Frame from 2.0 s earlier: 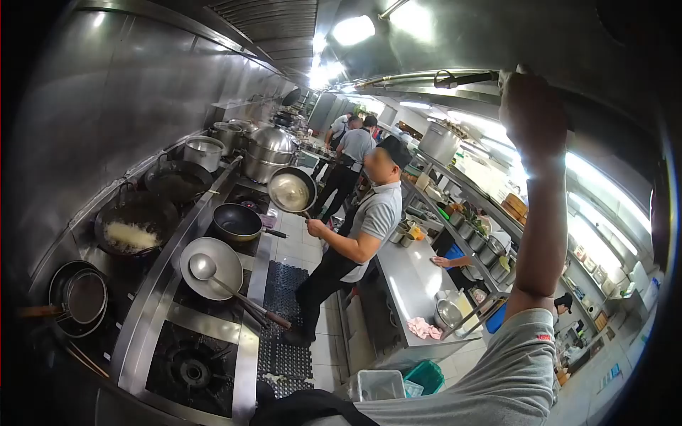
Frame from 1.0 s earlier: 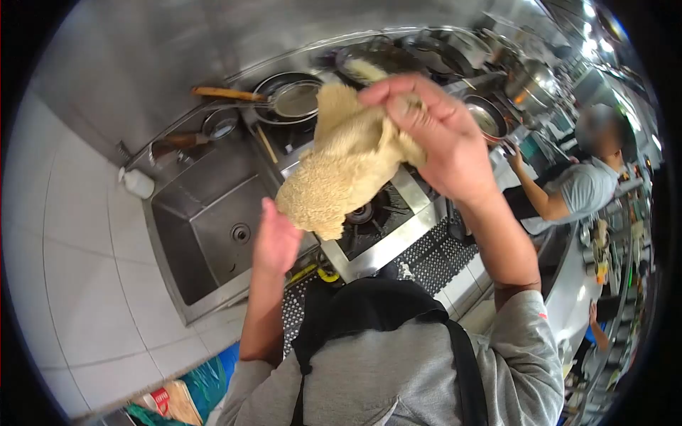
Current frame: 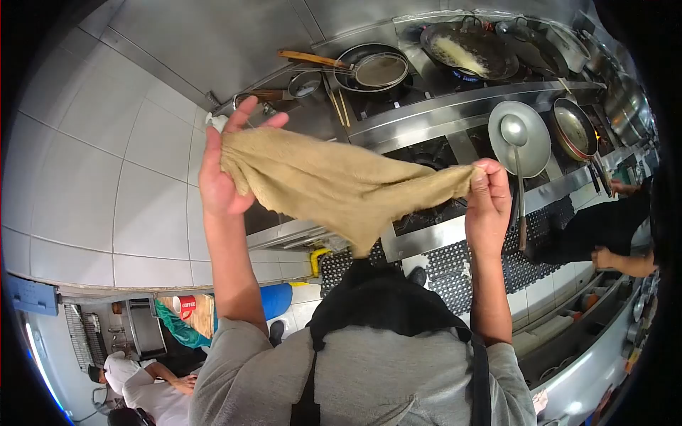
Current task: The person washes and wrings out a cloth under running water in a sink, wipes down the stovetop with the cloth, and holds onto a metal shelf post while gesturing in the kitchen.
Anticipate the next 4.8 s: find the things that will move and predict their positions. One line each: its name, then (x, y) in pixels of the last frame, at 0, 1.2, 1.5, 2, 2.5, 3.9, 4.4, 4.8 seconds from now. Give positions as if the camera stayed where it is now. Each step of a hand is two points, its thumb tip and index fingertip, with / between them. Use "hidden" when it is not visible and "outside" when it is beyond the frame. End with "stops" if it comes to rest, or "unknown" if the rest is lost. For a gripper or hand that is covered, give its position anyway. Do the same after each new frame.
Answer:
tan cleaning cloth: (336, 186) (289, 195) (316, 206) (318, 203) (291, 149) hidden (312, 88) (309, 93)
left hand: (208, 126)/(256, 101) (277, 176)/(288, 183) (317, 217)/(319, 219) (314, 194)/(314, 201) (274, 153)/(284, 151) (269, 173)/(277, 175) (234, 158)/(241, 159) (211, 126)/(208, 125)
right hand: (480, 171)/(475, 167) (301, 192)/(303, 187) (327, 175)/(330, 175) (320, 185)/(323, 185) (301, 147)/(297, 152) (306, 88)/(311, 84) (314, 86)/(314, 82) (312, 90)/(307, 82)

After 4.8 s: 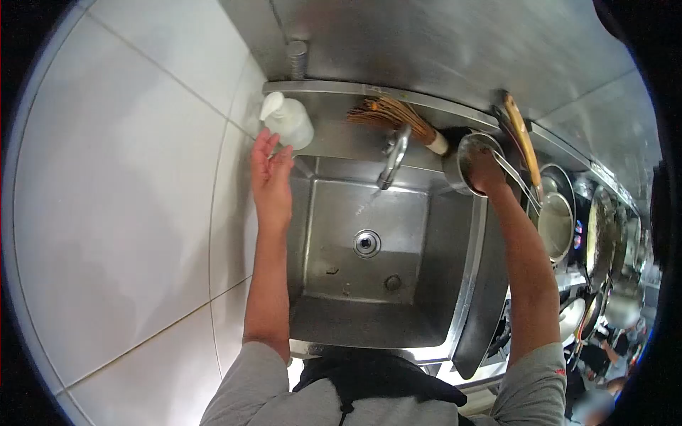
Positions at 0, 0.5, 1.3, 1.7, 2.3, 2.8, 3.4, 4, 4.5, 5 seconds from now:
tan cleaning cloth: (472, 174) (473, 182) (399, 226) (408, 210) (390, 228) (412, 216) hidden hidden hidden (386, 211)
left hand: (284, 151)/(270, 132) (391, 167)/(401, 169) (375, 207)/(377, 200) (382, 196)/(386, 190) (355, 222)/(359, 206) (338, 228)/(345, 213) (362, 184)/(379, 190) (360, 177)/(378, 181) (379, 184)/(398, 189) (367, 166)/(387, 177)
right hand: (475, 168)/(473, 144) (488, 178)/(496, 160) (424, 200)/(419, 191) (414, 200)/(408, 178) (430, 224)/(429, 214) (484, 209)/(485, 201) (359, 218)/(366, 211) (353, 206)/(364, 202) (378, 193)/(385, 199) (385, 203)/(389, 203)

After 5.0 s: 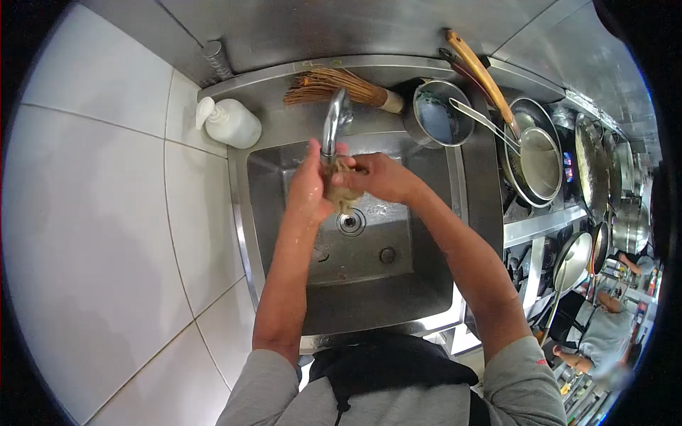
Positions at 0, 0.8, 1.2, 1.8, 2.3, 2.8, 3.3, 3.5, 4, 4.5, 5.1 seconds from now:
tan cleaning cloth: (343, 186) (346, 182) (332, 202) (330, 188) (353, 194) (376, 200) (348, 187) (351, 196) (339, 186) (342, 184) (344, 182)
left hand: (313, 144)/(338, 150) (306, 184)/(326, 173) (306, 173)/(320, 183) (307, 176)/(327, 179) (322, 167)/(343, 170) (327, 166)/(343, 171) (323, 150)/(342, 155) (336, 163)/(345, 158) (312, 177)/(332, 175) (328, 174)/(350, 175) (336, 204)/(326, 207)
right hand: (340, 178)/(348, 177) (315, 219)/(321, 208) (347, 200)/(353, 186) (317, 208)/(328, 204) (323, 182)/(336, 178) (311, 206)/(321, 191) (343, 145)/(347, 154) (335, 178)/(355, 172) (314, 209)/(320, 198) (315, 190)/(337, 191) (355, 179)/(360, 162)

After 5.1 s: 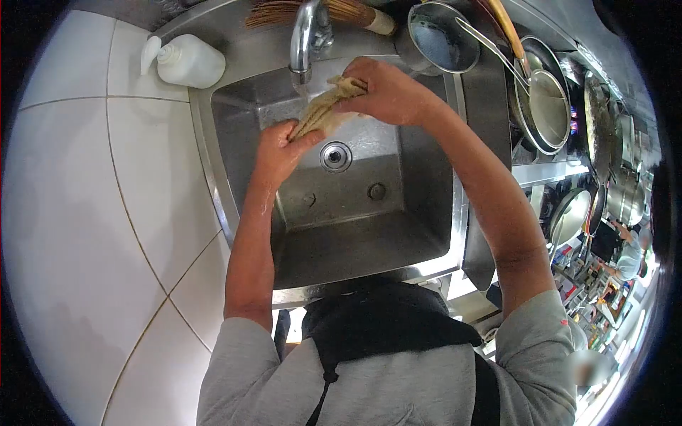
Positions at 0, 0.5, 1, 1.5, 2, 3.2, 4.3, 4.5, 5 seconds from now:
tan cleaning cloth: (325, 110) (304, 120) (300, 116) (296, 113) (319, 126) (318, 116) stops
left hand: (317, 137)/(305, 142) (286, 112)/(315, 107) (297, 108)/(310, 112) (261, 95)/(273, 89) (305, 97)/(326, 94) (340, 141)/(337, 131) (297, 96)/(300, 94) (317, 138)/(309, 134) (290, 96)/(308, 89)
right hand: (338, 105)/(343, 85) (281, 169)/(303, 146) (290, 130)/(316, 139) (328, 112)/(344, 102) (303, 108)/(320, 92) (320, 103)/(328, 96) (332, 125)/(348, 123) (335, 115)/(343, 108) (289, 159)/(297, 142)

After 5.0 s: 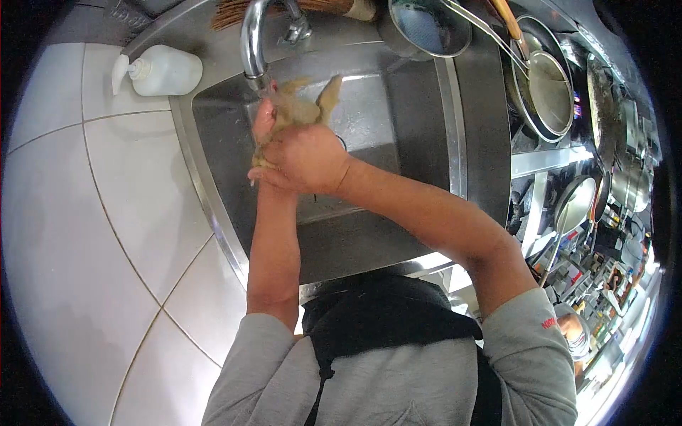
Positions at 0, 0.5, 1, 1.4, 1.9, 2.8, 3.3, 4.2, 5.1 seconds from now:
tan cleaning cloth: (297, 112) (293, 108) (289, 105) (286, 102) (291, 112) (273, 111) (288, 119) (302, 107) (300, 117)
left hand: (267, 95)/(285, 86) (280, 99)/(300, 92) (282, 94)/(310, 89) (237, 81)/(257, 73) (268, 109)/(292, 100) (216, 136)/(218, 132) (192, 166)/(191, 152) (193, 144)/(202, 123) (266, 81)/(285, 74)
right hand: (269, 163)/(278, 143) (280, 120)/(292, 111) (284, 121)/(292, 114) (301, 142)/(316, 133) (273, 160)/(278, 139) (333, 88)/(337, 79) (390, 66)/(383, 56) (387, 54)/(371, 43) (290, 84)/(298, 101)

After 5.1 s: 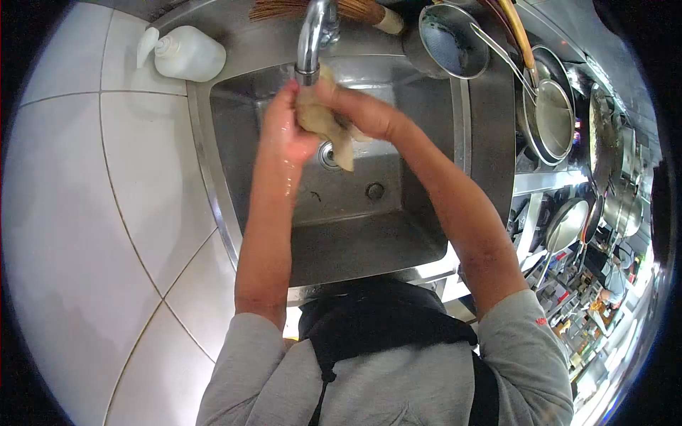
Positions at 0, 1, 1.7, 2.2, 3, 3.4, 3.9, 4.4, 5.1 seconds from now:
tan cleaning cloth: (323, 119) (313, 111) (323, 99) (309, 110) (196, 142) (200, 126) (182, 108) (190, 127) (340, 150)
left hand: (294, 80)/(312, 76) (295, 103)/(314, 104) (351, 119)/(335, 104) (329, 102)/(331, 114) (180, 141)/(203, 104) (159, 127)/(172, 93) (151, 109)/(153, 82) (156, 125)/(160, 95) (261, 144)/(316, 132)
right hand: (320, 86)/(321, 103) (288, 136)/(302, 138) (342, 89)/(312, 103) (326, 113)/(320, 129) (181, 174)/(200, 145) (135, 45)/(138, 42) (148, 43)/(144, 46) (142, 47)/(149, 37) (395, 77)/(376, 83)

